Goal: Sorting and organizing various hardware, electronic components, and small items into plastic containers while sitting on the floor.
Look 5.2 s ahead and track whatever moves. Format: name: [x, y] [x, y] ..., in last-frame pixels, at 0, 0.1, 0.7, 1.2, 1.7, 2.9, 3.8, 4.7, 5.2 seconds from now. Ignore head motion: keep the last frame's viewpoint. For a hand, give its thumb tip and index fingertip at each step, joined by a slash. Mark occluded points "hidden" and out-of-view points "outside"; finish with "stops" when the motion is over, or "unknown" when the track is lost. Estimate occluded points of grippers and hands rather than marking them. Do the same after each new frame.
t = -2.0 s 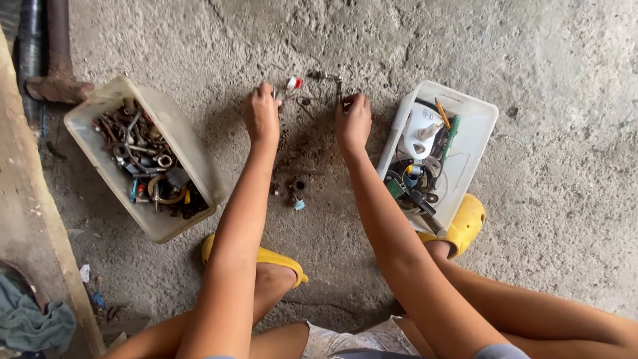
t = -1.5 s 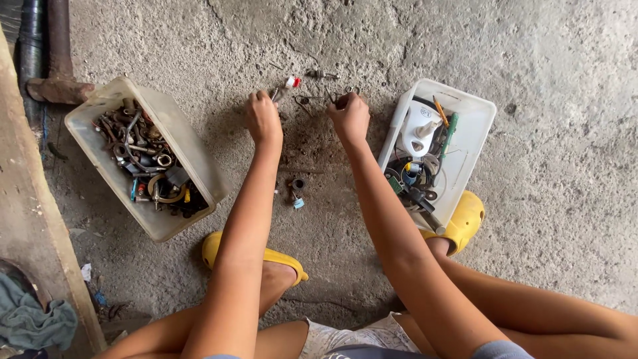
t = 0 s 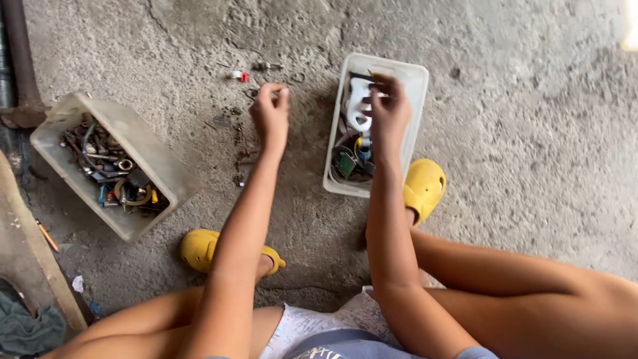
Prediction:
small red plastic cap: [244, 77] [244, 77] [244, 77] [244, 77] [246, 80] hidden [403, 101] stops
small white plastic piece: [236, 75] [236, 75] [221, 90] hidden hidden hidden hidden hidden hidden
small dark metal plug: [267, 67] [267, 67] [268, 77] [278, 103] [300, 122] hidden hidden hidden hidden
left hand: [288, 89]/[285, 91] [260, 93]/[256, 92] [232, 84]/[230, 81] [231, 74]/[233, 73] [249, 77]/[245, 63] [310, 92]/[311, 90] [225, 116]/[230, 112] [353, 107]/[345, 102] [395, 108]/[389, 106]
right hand: [371, 91]/[371, 78] [332, 92]/[330, 80] [277, 83]/[273, 73] [276, 105]/[278, 99] [288, 117]/[291, 121] [354, 98]/[352, 85] [273, 158]/[269, 152] [352, 144]/[346, 140] [415, 119]/[416, 111]

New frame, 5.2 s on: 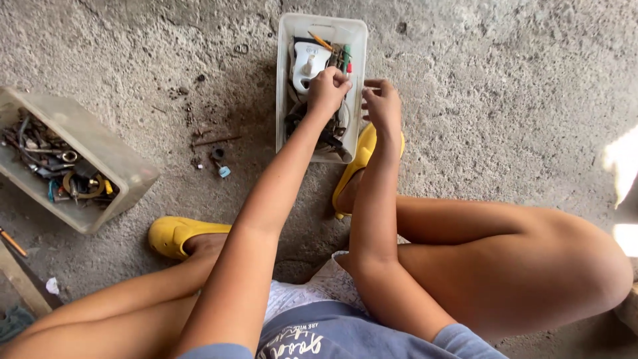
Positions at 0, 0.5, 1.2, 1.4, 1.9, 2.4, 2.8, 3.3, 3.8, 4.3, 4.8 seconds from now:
small light blue component: [224, 172] [224, 172] [232, 172] [238, 155] [236, 148] [235, 141] [233, 135] [288, 108] [343, 82] stops
short metal pipe fitting: [218, 153] [218, 153] [218, 153] [218, 153] [202, 145] [222, 146] [217, 145] hidden hidden hidden hidden
long rusty nail: [218, 141] [218, 141] [199, 130] [185, 139] [177, 155] [202, 142] [206, 124] [328, 60] hidden hidden hidden
small silver bolt: [197, 164] [197, 164] [197, 164] [197, 164] [176, 168] hidden hidden hidden hidden hidden hidden
left hand: [347, 83]/[341, 81] [212, 122]/[211, 118] [204, 142]/[196, 137] [206, 153]/[200, 151] [203, 159]/[196, 163] [210, 155]/[199, 153] [211, 138]/[211, 137] [335, 83]/[330, 83] [302, 81]/[301, 78] [219, 88]/[220, 86] [166, 117]/[168, 111]
right hand: [366, 91]/[367, 83] [263, 114]/[256, 113] [231, 173]/[228, 163] [239, 144]/[236, 145] [216, 145]/[216, 131] [234, 131]/[229, 134] [231, 119]/[219, 119] [366, 67]/[367, 53] [348, 71]/[350, 54] [259, 107]/[250, 100] [205, 124]/[202, 119]

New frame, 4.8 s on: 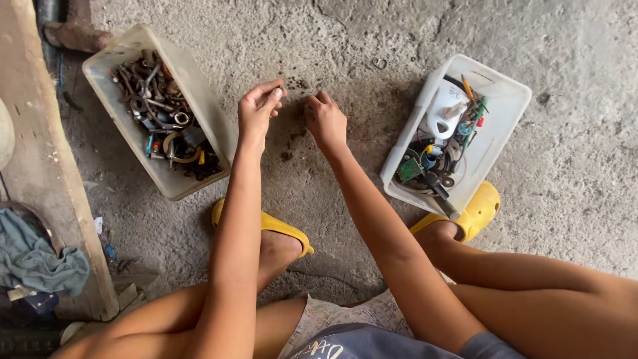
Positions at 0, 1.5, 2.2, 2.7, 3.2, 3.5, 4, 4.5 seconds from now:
clear plastic tub of electronic parts: [457, 136] [457, 136] [454, 121] [455, 127] [453, 122] [453, 124] [454, 127] [451, 131]
thin metal ring clip: [379, 63] [379, 63] [392, 31] hidden hidden hidden hidden hidden
left hand: [280, 89]/[282, 82] [362, 69]/[365, 65] [399, 38]/[400, 35] [406, 54]/[409, 56] [361, 54]/[362, 48] [359, 56]/[364, 48] [368, 43]/[373, 39] [419, 116]/[414, 104]
right hand: [307, 107]/[306, 101] [486, 107]/[491, 83] [502, 116]/[520, 101] [500, 121]/[519, 107] [496, 116]/[509, 105] [495, 116]/[508, 106] [495, 118]/[509, 108] [490, 129]/[498, 121]

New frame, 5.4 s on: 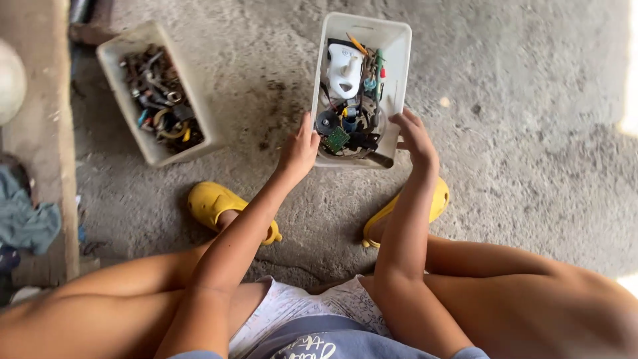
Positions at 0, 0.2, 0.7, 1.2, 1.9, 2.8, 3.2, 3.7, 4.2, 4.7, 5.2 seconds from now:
clear plastic tub of electronic parts: [361, 90] [328, 71] [89, 104] outside outside outside outside outside outside stops
grey-blue rag: [26, 214] [26, 214] [26, 214] [26, 214] [26, 214] [26, 214] [26, 214] [26, 214] [26, 214] outside outside
left hand: [316, 131]/[311, 114] [284, 121]/[277, 103] [79, 303]/outside outside outside outside outside outside outside outside outside
right hand: [392, 117]/[389, 109] [366, 99]/[352, 97] [204, 133]/[185, 120] outside outside outside outside outside [8, 193]/outside outside outside

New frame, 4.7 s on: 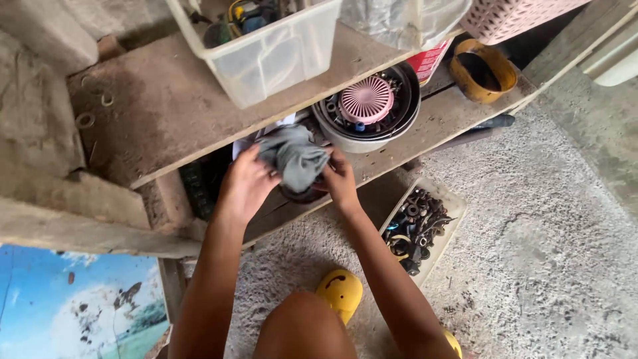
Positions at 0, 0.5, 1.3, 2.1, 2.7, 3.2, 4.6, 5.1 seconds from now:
grey-blue rag: [294, 158] [324, 151] [350, 155] [353, 160] stops
folded white paper: [261, 135] [261, 135] [261, 135] [261, 135] [261, 135] [242, 126] [272, 189] [266, 171]
round dark metal cut-out disc: [304, 191] [304, 191] [304, 191] [294, 180] [281, 170] [270, 175] [214, 153] [214, 153]
dark navy plastic object: [225, 225] [225, 225] [225, 225] [211, 170] hidden hidden hidden hidden
left hand: [262, 149]/[275, 145] [237, 136]/[248, 130] [262, 176]/[254, 183] [251, 189]/[207, 167] [232, 105]/[210, 88] [219, 114]/[213, 112] [245, 171]/[256, 171] [264, 168]/[262, 158]
right hand: [317, 162]/[320, 148] [392, 133]/[385, 123] [363, 159]/[361, 149] [317, 186]/[324, 166] [307, 181]/[321, 162] [302, 184]/[315, 166] [293, 167]/[286, 161] [293, 170]/[284, 155]

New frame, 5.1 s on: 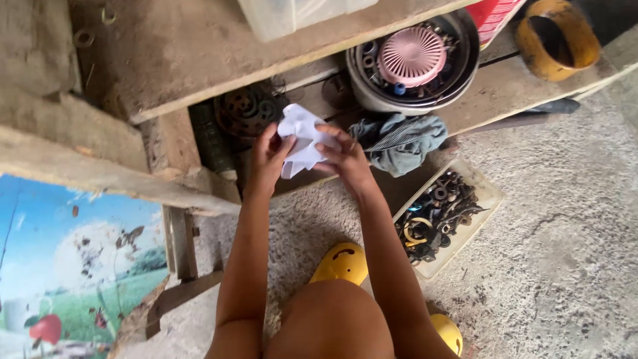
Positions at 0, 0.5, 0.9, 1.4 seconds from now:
grey-blue rag: [401, 142] [401, 142] [401, 142] [376, 132]
folded white paper: [303, 141] [264, 144] hidden hidden
left hand: [293, 139]/[291, 128] [260, 140]/[255, 136] [200, 99]/[190, 99] [207, 111]/[207, 118]
right hand: [323, 144]/[315, 128] [293, 154]/[283, 150] [311, 166]/[305, 161] [372, 145]/[388, 130]

